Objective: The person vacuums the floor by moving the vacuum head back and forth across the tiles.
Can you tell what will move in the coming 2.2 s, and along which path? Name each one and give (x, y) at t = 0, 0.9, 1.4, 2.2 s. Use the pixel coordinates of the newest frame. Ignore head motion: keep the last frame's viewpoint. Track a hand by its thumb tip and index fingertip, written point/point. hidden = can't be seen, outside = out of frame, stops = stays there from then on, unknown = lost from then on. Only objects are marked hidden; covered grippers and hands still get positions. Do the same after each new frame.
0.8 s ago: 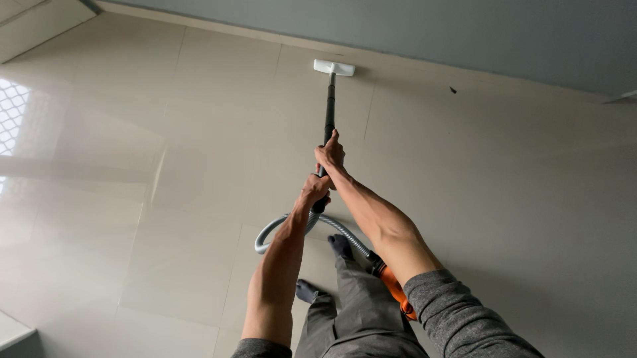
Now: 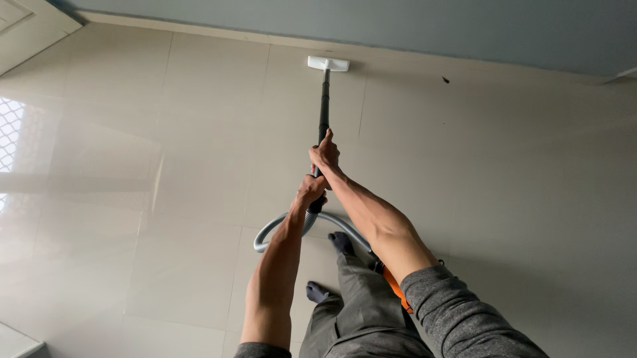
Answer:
black vacuum wand with white head and gray hose: (323, 124) (324, 187) (341, 141) (345, 128)
left hand: (329, 182)/(324, 190) (324, 247)/(318, 253) (343, 201)/(339, 209) (346, 187)/(343, 198)
right hand: (317, 149)/(332, 129) (315, 211)/(332, 191) (333, 169)/(348, 149) (336, 156)/(351, 136)

